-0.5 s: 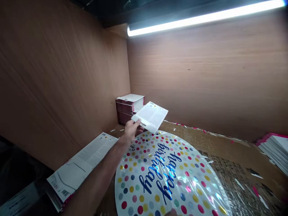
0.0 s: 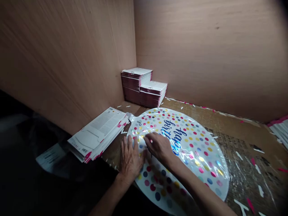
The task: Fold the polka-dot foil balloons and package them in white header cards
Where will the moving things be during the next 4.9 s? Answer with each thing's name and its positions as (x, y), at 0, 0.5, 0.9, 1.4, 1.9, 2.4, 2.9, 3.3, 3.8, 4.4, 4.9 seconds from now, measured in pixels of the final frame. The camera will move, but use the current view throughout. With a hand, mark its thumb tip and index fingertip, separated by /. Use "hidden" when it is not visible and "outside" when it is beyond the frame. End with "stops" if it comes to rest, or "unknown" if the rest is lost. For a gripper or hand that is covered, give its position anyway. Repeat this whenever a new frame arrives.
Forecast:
polka-dot foil balloon: (178, 150) (183, 153) (186, 155) (176, 155) (185, 160) (186, 165) (178, 147) (182, 147) (196, 152) (184, 150) (190, 130)
left hand: (145, 150)/(138, 138) (151, 171)/(151, 161) (139, 128)/(143, 128) (141, 138)/(139, 130) outside outside (153, 129)/(148, 120) (169, 189)/(163, 194) (210, 179)/(208, 209) (174, 147)/(176, 145) (163, 127)/(163, 129)

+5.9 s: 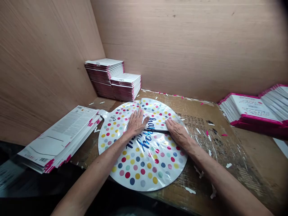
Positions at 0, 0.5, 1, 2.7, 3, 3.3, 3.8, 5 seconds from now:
polka-dot foil balloon: (158, 119) (159, 137) (137, 138) (141, 132) (141, 134) (148, 140) (151, 148) (143, 160)
white header card package: (60, 133) (60, 133) (60, 133) (60, 133) (60, 133) (60, 133) (108, 128) (126, 131)
left hand: (148, 118)/(143, 111) (153, 150)/(157, 142) (118, 153)/(121, 153) (132, 126)/(129, 127) (129, 127)/(124, 129) (78, 137)/(74, 138) (126, 125)/(121, 127) (126, 140)/(126, 138)
right hand: (170, 127)/(166, 124) (157, 154)/(157, 138) (150, 144)/(149, 147) (151, 123)/(153, 125) (140, 124)/(142, 122) (146, 132)/(145, 130) (152, 137)/(156, 140) (137, 144)/(141, 145)

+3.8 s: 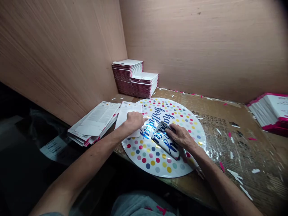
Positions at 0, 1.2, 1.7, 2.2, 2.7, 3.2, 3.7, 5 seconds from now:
polka-dot foil balloon: (166, 140) (157, 150) (155, 148) (162, 137) (160, 145) hidden hidden hidden
white header card package: (129, 118) (144, 122) (143, 118) (156, 111) (154, 117) (160, 126) (175, 148) (178, 155)
left hand: (143, 117)/(139, 119) (143, 130)/(142, 129) (141, 128)/(141, 131) (157, 127)/(150, 120) (143, 117)/(165, 121) (148, 124)/(170, 132) (175, 148)/(176, 140) (171, 205)/(173, 176)
right hand: (167, 130)/(171, 134) (153, 135)/(156, 137) (156, 132)/(159, 129) (168, 125)/(169, 121) (166, 157)/(159, 143) (159, 150)/(154, 140) (182, 166)/(178, 162) (190, 192)/(183, 184)

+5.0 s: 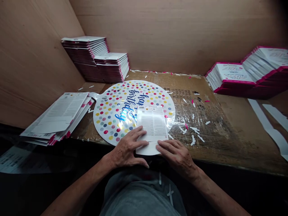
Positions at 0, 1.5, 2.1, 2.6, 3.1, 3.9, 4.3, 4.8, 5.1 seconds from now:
white header card package: (152, 128) (107, 66) (112, 56) stops
polka-dot foil balloon: (133, 112) (133, 112) (135, 112) (143, 115) (144, 115) (149, 116) (141, 110) (144, 111) (144, 112)
left hand: (148, 167)/(148, 146) (91, 69)/(93, 77) (94, 113)/(90, 118) (98, 115)/(99, 122) (103, 109)/(99, 105) (119, 121)/(109, 114) (121, 116)/(117, 124) (133, 138)/(127, 142) (134, 137)/(131, 143)
right hand: (161, 153)/(157, 149) (112, 145)/(111, 145) (100, 104)/(105, 108) (100, 107)/(104, 108) (120, 102)/(120, 105) (158, 104)/(160, 108) (154, 103)/(155, 106) (156, 101)/(160, 100) (141, 111)/(139, 103)

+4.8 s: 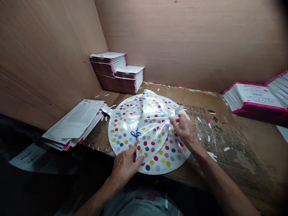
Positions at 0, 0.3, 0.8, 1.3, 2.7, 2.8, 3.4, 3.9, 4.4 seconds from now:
polka-dot foil balloon: (157, 126) (157, 128) (157, 126) (158, 131) (163, 111) (163, 112) (162, 112) (188, 118) (148, 141)
left hand: (143, 154)/(137, 158) (147, 157)/(142, 161) (146, 147)/(149, 163) (141, 113)/(137, 121) (147, 112)/(143, 106) (147, 112)/(142, 104) (157, 106)/(153, 101) (154, 98)/(153, 98) (149, 142)/(154, 136)
right hand: (170, 117)/(174, 116) (154, 125)/(151, 116) (163, 128)/(157, 118) (176, 157)/(169, 141) (185, 118)/(185, 122) (185, 118)/(185, 120) (176, 122)/(172, 118) (209, 132)/(206, 134) (155, 163)/(152, 139)

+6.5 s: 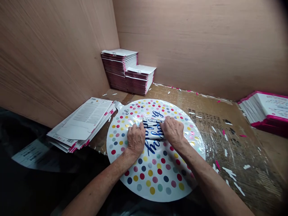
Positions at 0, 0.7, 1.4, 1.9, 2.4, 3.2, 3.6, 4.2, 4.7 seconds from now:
polka-dot foil balloon: (153, 130) (156, 152) (179, 159) (172, 160) (167, 154) (166, 142) (176, 153) hidden hidden
white header card package: (86, 118) (86, 118) (135, 124) (156, 130) (154, 121) (160, 115) (173, 123) (171, 131) (181, 157)
left hand: (144, 129)/(143, 125) (131, 130)/(127, 122) (148, 125)/(140, 127) (156, 142)/(153, 132) (150, 137)/(151, 140) (161, 135)/(151, 119) (162, 135)/(171, 132) (162, 130)/(176, 137) (179, 151)/(179, 142)
right hand: (161, 121)/(164, 121) (151, 140)/(155, 143) (176, 145)/(178, 150) (168, 144)/(172, 149) (168, 138)/(170, 129) (172, 130)/(172, 132) (179, 168)/(176, 154) unknown

